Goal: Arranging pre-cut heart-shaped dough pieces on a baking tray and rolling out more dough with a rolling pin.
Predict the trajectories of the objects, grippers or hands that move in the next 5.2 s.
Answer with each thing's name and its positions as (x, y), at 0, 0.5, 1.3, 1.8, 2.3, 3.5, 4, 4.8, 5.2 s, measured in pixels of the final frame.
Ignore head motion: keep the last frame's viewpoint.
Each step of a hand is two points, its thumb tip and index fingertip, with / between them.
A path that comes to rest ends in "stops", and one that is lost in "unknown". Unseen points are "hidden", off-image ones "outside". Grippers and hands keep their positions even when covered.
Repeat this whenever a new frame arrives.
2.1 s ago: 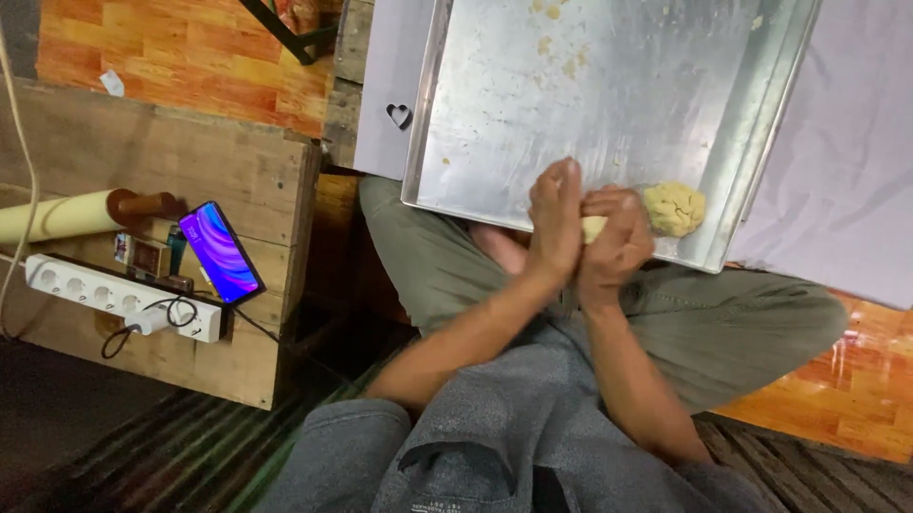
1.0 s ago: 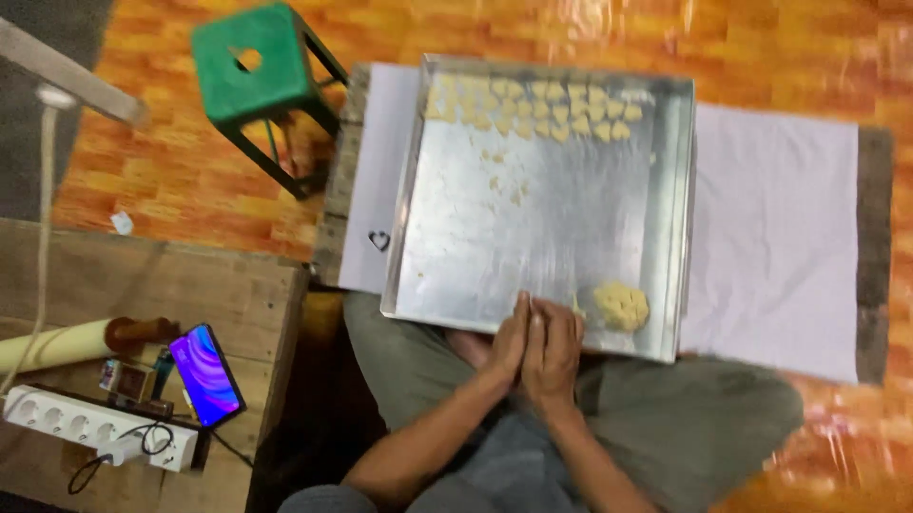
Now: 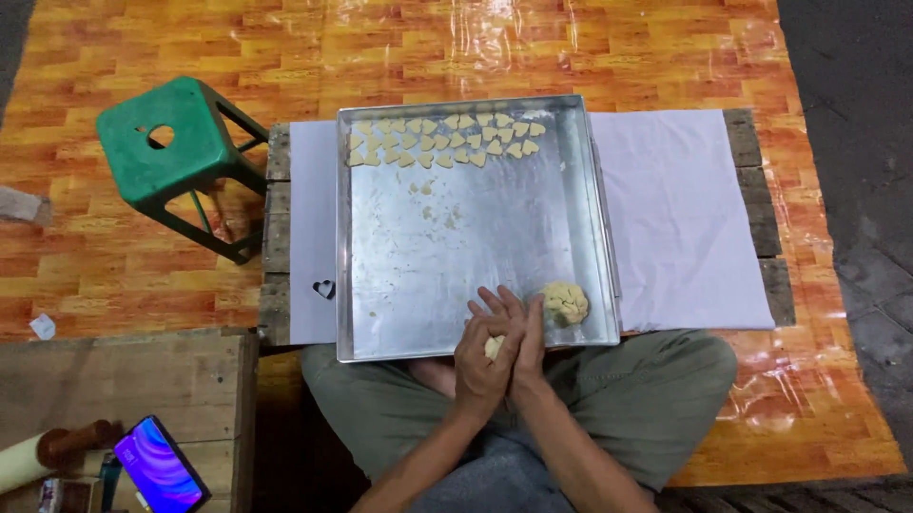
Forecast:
smaller dough lump: (494, 346) (489, 342) (406, 294) (393, 313) stops
larger dough lump: (564, 304) (564, 304) (557, 284) (585, 278) (581, 287) (513, 328) (505, 310) (511, 316) (528, 330)
left hand: (513, 326)/(509, 332) (489, 296)/(502, 317) (432, 281)/(423, 287) (503, 309)/(497, 281) (531, 298)/(532, 291) (509, 286)/(491, 258) (494, 288)/(495, 293) (525, 318)/(505, 295) (513, 298)/(519, 322)
right hand: (534, 299)/(496, 287) (505, 324)/(487, 289) (529, 290)/(549, 262) (585, 253)/(585, 252) (614, 256)/(581, 258) (519, 284)/(503, 300) (508, 302)/(502, 279) (539, 299)/(514, 314) (551, 306)/(532, 310)

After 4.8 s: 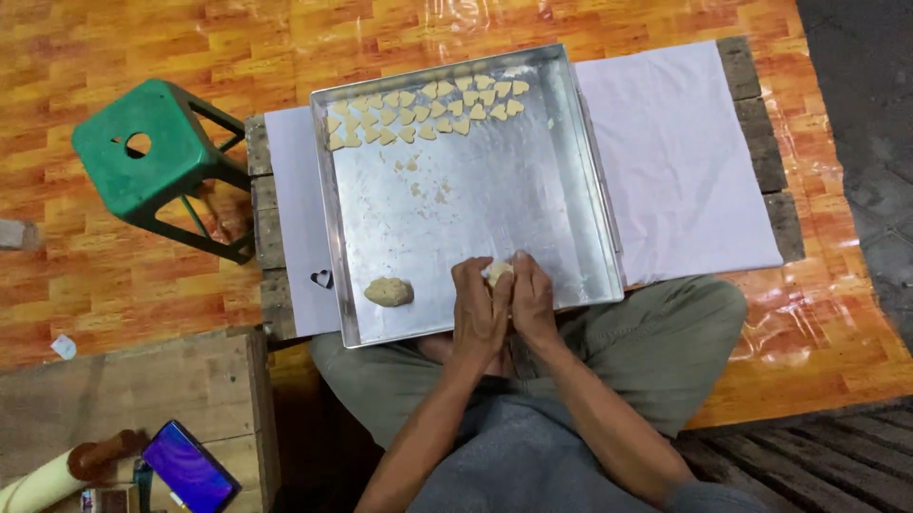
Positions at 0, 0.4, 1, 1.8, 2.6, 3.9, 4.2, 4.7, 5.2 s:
larger dough lump: (498, 274) (515, 285) (516, 279) (506, 277) (521, 278) (502, 275) (517, 285) (504, 281) (508, 260)
left hand: (509, 272)/(488, 252) (496, 254)/(506, 278) (504, 259)/(500, 282) (483, 244)/(496, 266) (516, 253)/(504, 290) (486, 240)/(505, 267) (511, 259)/(509, 280) (476, 242)/(483, 247) (500, 235)/(509, 246)
right hand: (523, 253)/(502, 272) (533, 258)/(516, 265) (525, 253)/(504, 268) (520, 247)/(510, 268) (524, 252)/(517, 269) (518, 247)/(499, 215) (532, 224)/(481, 229) (520, 244)/(505, 265) (520, 239)/(514, 212)

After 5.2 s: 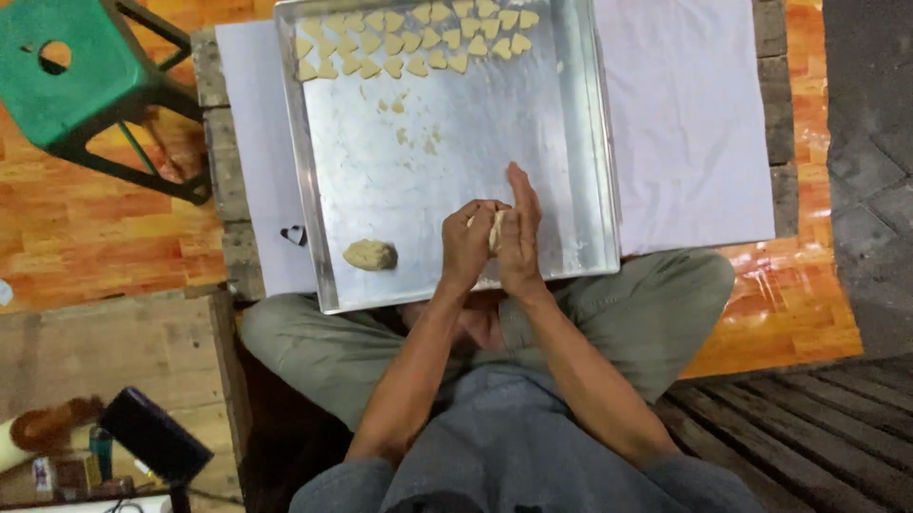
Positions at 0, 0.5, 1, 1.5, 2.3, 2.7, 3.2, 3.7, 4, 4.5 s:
larger dough lump: (498, 229) (492, 207) (489, 205) (481, 195) stops
gray metal rolling pin: hidden hidden hidden (610, 166) (648, 103) (513, 193) (494, 203) (489, 194) (483, 184) (482, 173)
left hand: (492, 203)/(500, 215) (482, 181)/(466, 148) (536, 187)/(504, 185) (516, 201)/(465, 165) (503, 204)/(501, 180) (424, 191)/(399, 163) (437, 187)/(427, 182) (436, 187)/(418, 146) (433, 163)/(410, 124) (432, 149)/(403, 119)
right hand: (516, 212)/(510, 179) (570, 219)/(569, 206) (554, 227)/(553, 218) (614, 178)/(615, 164) (654, 174)/(662, 176) (566, 209)/(568, 190) (522, 171)/(535, 169) (522, 146)/(538, 118) (516, 133)/(537, 99) (509, 115)/(531, 79)

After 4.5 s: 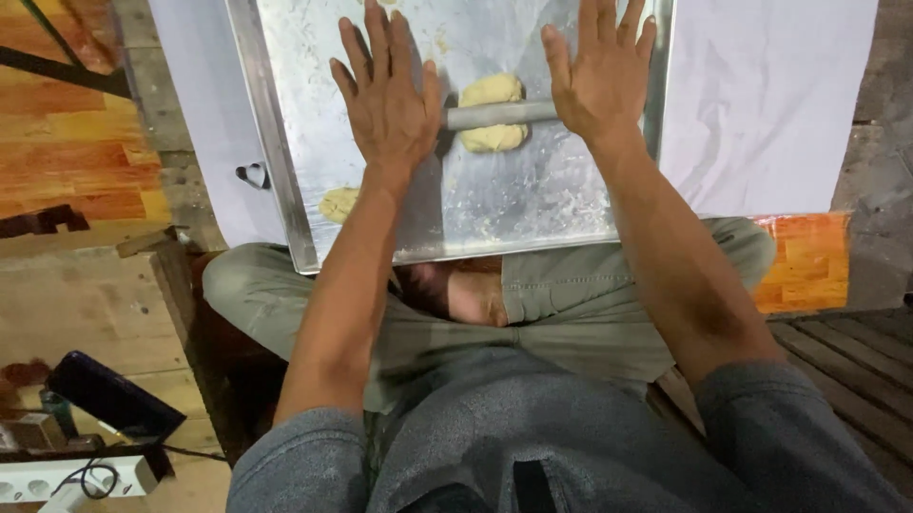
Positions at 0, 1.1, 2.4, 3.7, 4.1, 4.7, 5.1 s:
gray metal rolling pin: (498, 114) (498, 152) (495, 24) (493, 61) (493, 71) (497, 115) (502, 157)
left hand: (433, 69)/(393, 17) (436, 111)/(407, 65) (479, 35)/outside outside (430, 3)/outside (441, 102)/(414, 60) (454, 161)/(423, 118)
right hand: (548, 33)/outside (558, 100)/(591, 53) unknown

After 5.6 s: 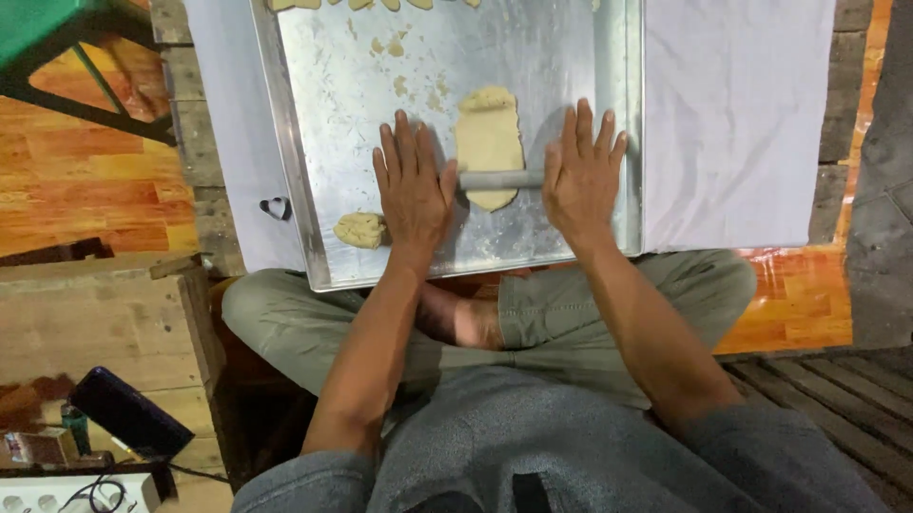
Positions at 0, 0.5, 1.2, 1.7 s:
gray metal rolling pin: (499, 180) (488, 110) (487, 127) (500, 184)
left hand: (457, 160)/(421, 121) (433, 44)/(386, 5) (434, 78)/(398, 36) (450, 181)/(428, 144)
right hand: (552, 145)/(570, 108) (538, 9)/outside (534, 47)/(564, 6) (554, 161)/(569, 119)

